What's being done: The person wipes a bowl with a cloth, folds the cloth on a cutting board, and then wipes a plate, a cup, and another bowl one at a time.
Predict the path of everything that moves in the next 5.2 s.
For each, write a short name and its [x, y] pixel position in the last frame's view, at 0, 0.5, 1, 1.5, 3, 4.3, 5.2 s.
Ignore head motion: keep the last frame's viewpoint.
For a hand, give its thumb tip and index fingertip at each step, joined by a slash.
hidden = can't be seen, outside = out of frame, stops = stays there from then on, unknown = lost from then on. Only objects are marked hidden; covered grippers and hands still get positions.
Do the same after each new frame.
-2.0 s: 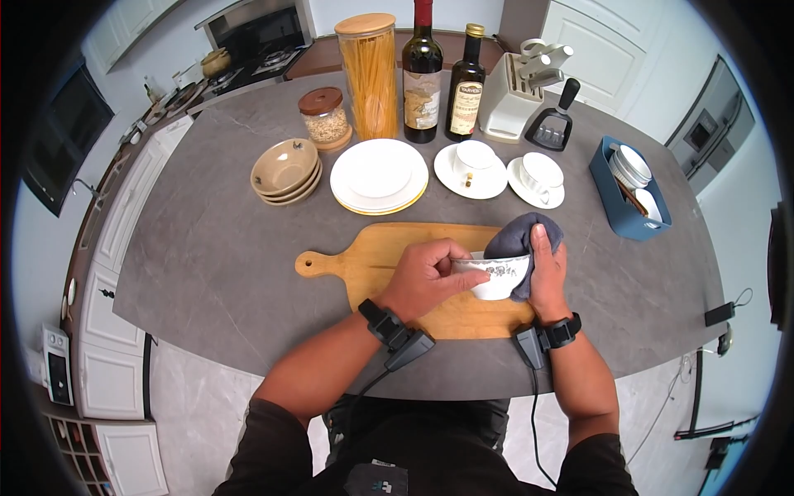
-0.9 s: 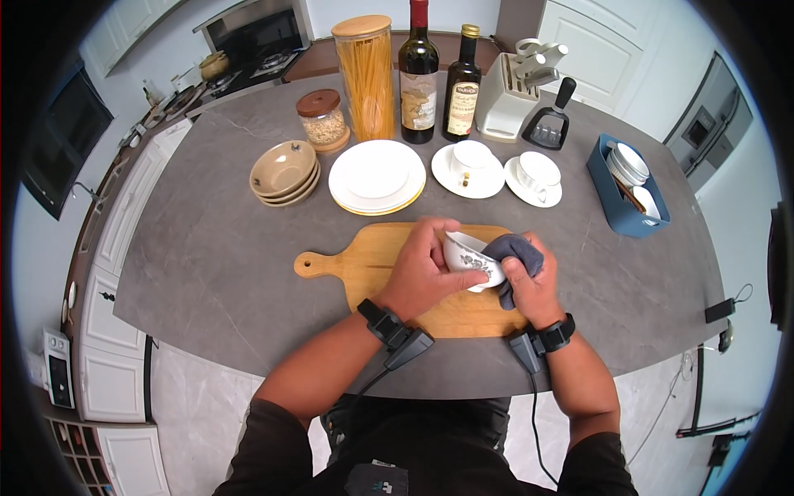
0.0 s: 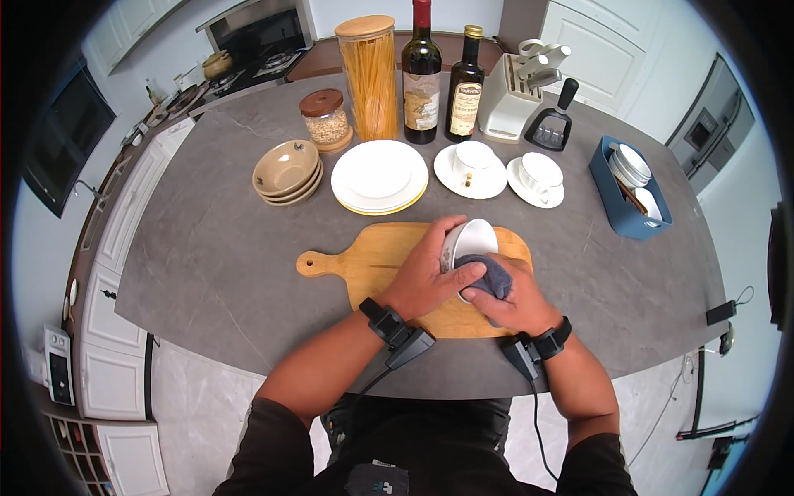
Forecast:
white bowl with gray floral pattern: [469, 252] [470, 254] [472, 254] [468, 255] [458, 239] [470, 233] [468, 232]
gray-blue cloth: [488, 274] [475, 270] [473, 289] [483, 255] [470, 283] [486, 275] [487, 274]
left hand: [481, 269]/[465, 219] [478, 263]/[468, 221] [479, 264]/[470, 224] [474, 257]/[473, 223] [433, 217]/[452, 210] [457, 236]/[457, 215] [462, 241]/[463, 219]
right hand: [465, 299]/[471, 274] [481, 282]/[471, 255] [476, 296]/[462, 277] [479, 281]/[471, 265] [472, 289]/[462, 266] [463, 283]/[471, 259] [462, 281]/[472, 258]

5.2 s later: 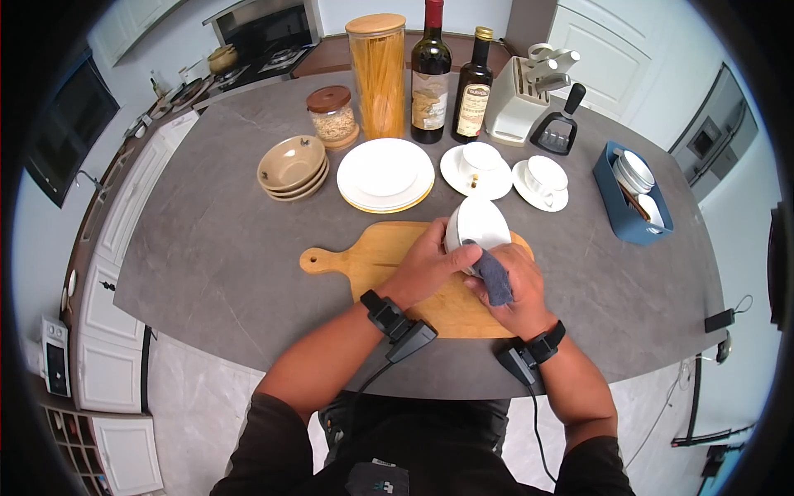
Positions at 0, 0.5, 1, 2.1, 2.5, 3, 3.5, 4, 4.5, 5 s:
left hand: [469, 242]/[469, 220] [462, 233]/[466, 215] [466, 238]/[470, 215] [464, 233]/[474, 218] [459, 227]/[470, 218] [465, 234]/[470, 218] [472, 239]/[473, 218] [464, 231]/[473, 217] stops

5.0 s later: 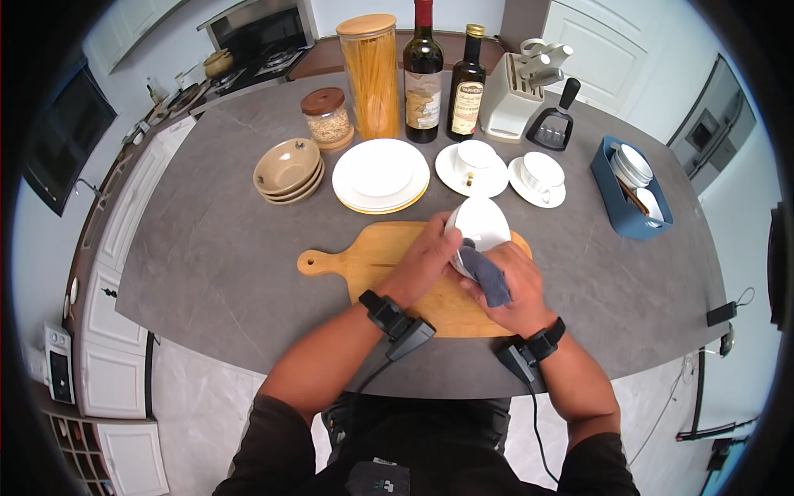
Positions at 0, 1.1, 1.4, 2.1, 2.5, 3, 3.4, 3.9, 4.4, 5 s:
left hand: [459, 230]/[470, 216] [459, 230]/[467, 217] [464, 233]/[471, 220] [462, 232]/[469, 217] [465, 235]/[467, 216] [466, 233]/[469, 215] [453, 221]/[465, 215] [463, 230]/[461, 218] [442, 217]/[469, 218] [460, 239]/[465, 226]
right hand: [465, 282]/[477, 260] [466, 279]/[478, 256] [466, 281]/[477, 258] [465, 281]/[477, 258] [467, 280]/[480, 258] [465, 285]/[481, 254] [494, 304]/[476, 242] [474, 280]/[481, 256] [477, 284]/[479, 261] [478, 288]/[491, 258]

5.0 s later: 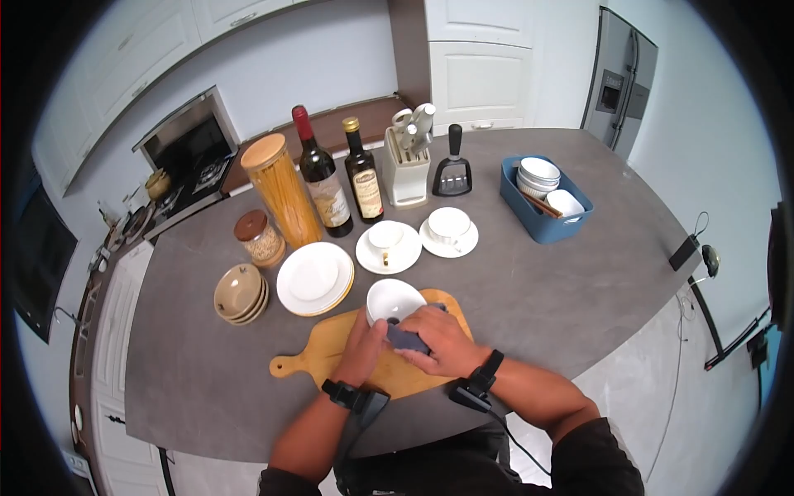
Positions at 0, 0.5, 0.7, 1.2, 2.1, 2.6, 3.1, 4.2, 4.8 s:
white bowl with gray floral pattern: [396, 306] [396, 301] [395, 297] [391, 299] [389, 300] [391, 303] [392, 302] [388, 312] [402, 323]
gray-blue cloth: [407, 337] [407, 340] [409, 340] [413, 341] [416, 344] [410, 343] [409, 345] [468, 300] [463, 355]
left hand: [379, 319]/[386, 304] [387, 322]/[384, 300] [390, 322]/[384, 296] [392, 324]/[378, 292] [394, 326]/[375, 290] [385, 324]/[377, 297] [382, 323]/[378, 298] [362, 312]/[385, 301] [377, 325]/[395, 304]
right hand: [403, 353]/[402, 329] [406, 350]/[403, 324] [407, 349]/[401, 321] [403, 348]/[396, 319] [404, 347]/[395, 321] [406, 352]/[397, 328] [409, 350]/[398, 328] [449, 321]/[444, 297] [421, 325]/[426, 339]

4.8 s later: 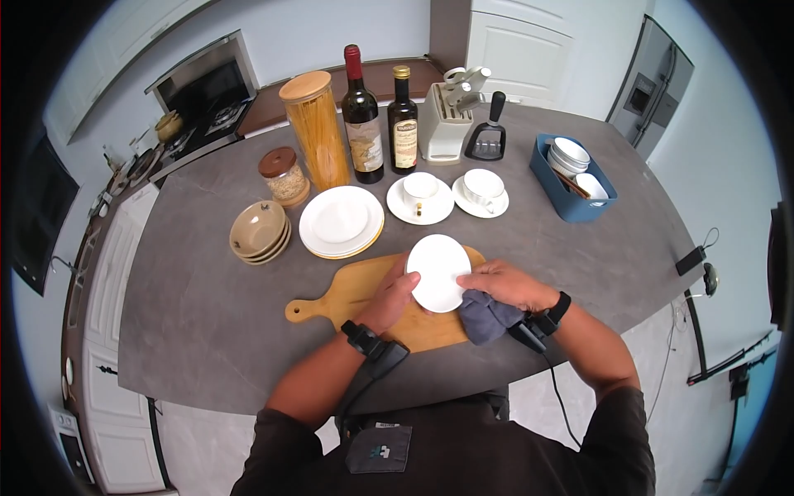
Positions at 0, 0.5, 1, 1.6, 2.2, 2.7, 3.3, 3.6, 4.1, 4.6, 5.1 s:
white bowl with gray floral pattern: [438, 273] [446, 281] [415, 250] [407, 248] [409, 250] [408, 252] [403, 245] [398, 243] [399, 245] [413, 253] [443, 220]
gray-blue cloth: [486, 315] [488, 322] [498, 282] [457, 286] stops
white bowl with blue rim and blue pattern: [569, 153] [569, 153] [569, 153] [569, 153] [570, 151] [569, 153] [544, 180] [531, 258] [530, 281] [529, 285] [529, 289]
left hand: [416, 271]/[432, 254] [423, 280]/[439, 260] [391, 252]/[419, 249] [382, 248]/[397, 239] [387, 253]/[392, 236] [384, 257]/[389, 241] [373, 246]/[400, 240] [365, 244]/[399, 241] [370, 245]/[396, 242] [376, 249]/[411, 247] [374, 247]/[413, 245]
right hand: [458, 277]/[457, 292] [462, 288]/[461, 298] [484, 248]/[485, 269] [529, 223]/[530, 218] [584, 163]/[582, 154] [578, 157]/[580, 155] [567, 200]/[565, 190] [549, 285]/[548, 277] [542, 318]/[538, 308] [471, 284]/[464, 264] [479, 249]/[485, 243]

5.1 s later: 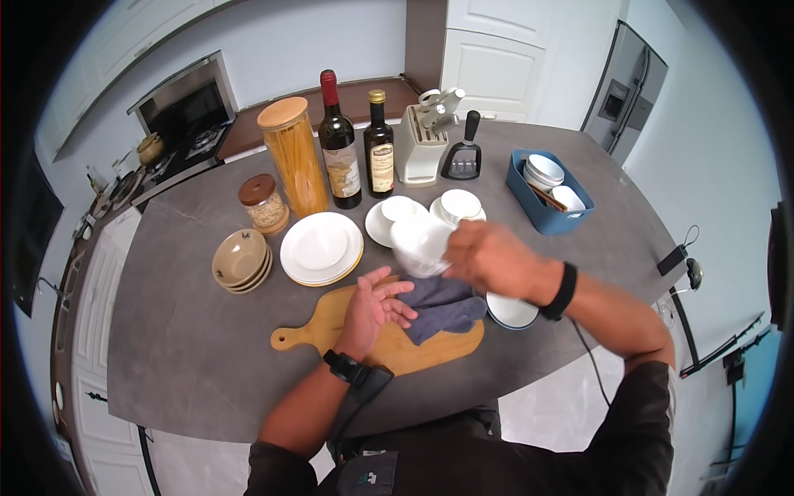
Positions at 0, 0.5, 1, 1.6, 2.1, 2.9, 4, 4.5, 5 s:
white bowl with gray floral pattern: [422, 246] [551, 146] [541, 163] stops
gray-blue cloth: [440, 306] [440, 306] [440, 306] [440, 306] [440, 306] [440, 306] [435, 288] [456, 297] [457, 299]
white bowl with blue rim and blue pattern: [511, 308] [511, 308] [511, 308] [511, 308] [514, 300] [395, 293] [396, 293] [426, 299] [426, 301]
left hand: [355, 275]/[393, 270] [370, 277]/[396, 272] [372, 279]/[397, 271] [377, 279]/[398, 274] [384, 284]/[401, 281] [350, 278]/[399, 274] [341, 274]/[400, 280] [390, 289]/[416, 303] [390, 293]/[403, 307]
right hand: [458, 272]/[464, 266] [559, 159]/[563, 158] [551, 171]/[555, 173] [563, 177]/[564, 176] [527, 293]/[535, 295] [428, 305]/[432, 298] [439, 271]/[424, 270] [465, 263]/[450, 277] [456, 259]/[435, 273]

